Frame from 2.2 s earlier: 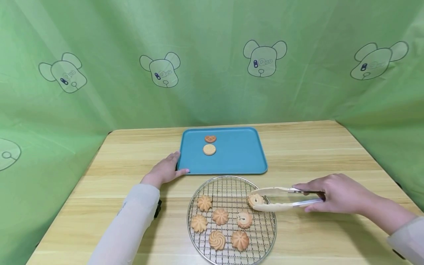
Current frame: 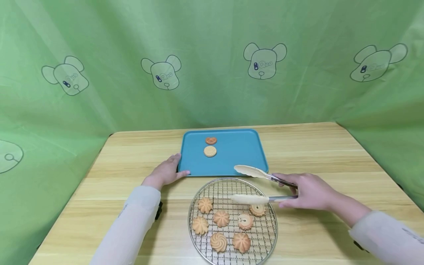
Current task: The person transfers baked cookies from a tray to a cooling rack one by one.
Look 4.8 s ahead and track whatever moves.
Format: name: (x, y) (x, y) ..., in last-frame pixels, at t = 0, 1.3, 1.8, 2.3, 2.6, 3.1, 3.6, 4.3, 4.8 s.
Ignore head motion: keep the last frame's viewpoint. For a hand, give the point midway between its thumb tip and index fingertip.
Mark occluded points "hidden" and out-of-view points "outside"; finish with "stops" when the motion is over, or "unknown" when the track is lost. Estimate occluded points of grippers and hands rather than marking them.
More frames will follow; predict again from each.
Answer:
metal tongs with cream tips: (270, 188) (244, 164) (237, 160) (232, 158) (230, 157) (230, 157) (231, 158) (243, 156) (253, 157)
pale round cookie: (210, 151) (210, 151) (210, 151) (210, 151) (210, 151) (210, 151) (211, 151) (222, 148) (229, 149)
right hand: (285, 188) (260, 164) (252, 161) (247, 158) (245, 158) (244, 158) (246, 158) (258, 156) (267, 157)

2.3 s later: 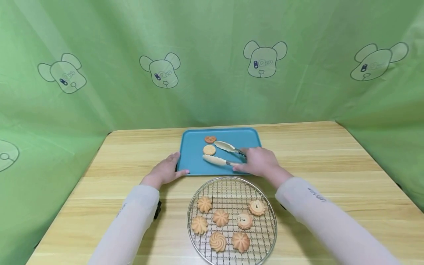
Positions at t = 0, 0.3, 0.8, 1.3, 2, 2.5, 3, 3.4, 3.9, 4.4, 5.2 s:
metal tongs with cream tips: (232, 157) (230, 157) (229, 156) (230, 157) (242, 155) (252, 156) (261, 159) (264, 163) (260, 173) (253, 183) (250, 191)
pale round cookie: (209, 149) (209, 149) (210, 150) (210, 150) (221, 147) (228, 148) (236, 151) (237, 156) (230, 167) (222, 179) (218, 191)
right hand: (246, 157) (244, 157) (244, 157) (245, 157) (258, 155) (267, 157) (277, 160) (280, 165) (276, 174) (270, 184) (267, 191)

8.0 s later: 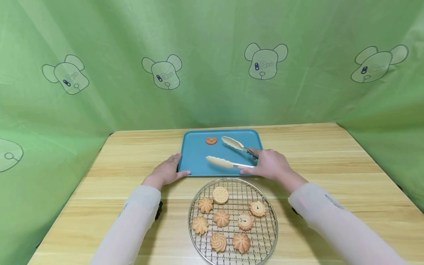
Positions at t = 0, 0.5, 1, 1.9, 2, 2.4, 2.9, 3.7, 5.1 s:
metal tongs with cream tips: (239, 158) (235, 154) (231, 151) (227, 148) (227, 148) (227, 148) (228, 147) (233, 147) (258, 162)
brown pretzel-shaped cookie: (211, 141) (211, 141) (211, 141) (211, 141) (211, 141) (211, 139) (212, 140) (214, 138) (227, 154)
right hand: (255, 158) (250, 154) (246, 152) (241, 151) (241, 151) (241, 151) (241, 150) (246, 148) (273, 164)

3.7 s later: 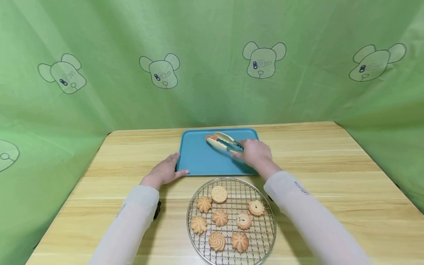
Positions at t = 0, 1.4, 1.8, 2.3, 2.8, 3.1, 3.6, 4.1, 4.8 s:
metal tongs with cream tips: (231, 146) (256, 161) (264, 168) (269, 175) (270, 181) (271, 183) (271, 185) (270, 178) (261, 170)
brown pretzel-shaped cookie: (212, 137) (225, 153) (230, 163) (234, 175) (236, 186) (237, 190) (238, 194) stops
right hand: (245, 147) (271, 163) (280, 169) (285, 176) (287, 181) (288, 183) (288, 185) (285, 178) (276, 170)

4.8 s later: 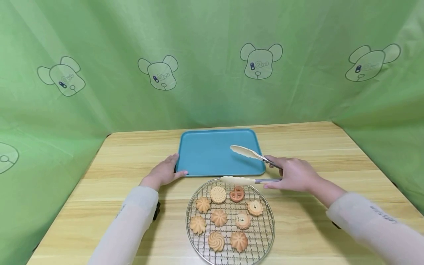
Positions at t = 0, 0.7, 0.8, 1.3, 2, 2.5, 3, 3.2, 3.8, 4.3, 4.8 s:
metal tongs with cream tips: (260, 170) (253, 160) (252, 158) (260, 151) (276, 142) (284, 143) (286, 147) (284, 148) stops
right hand: (274, 170) (268, 162) (267, 160) (274, 153) (286, 149) (294, 149) (297, 154) (296, 155) stops

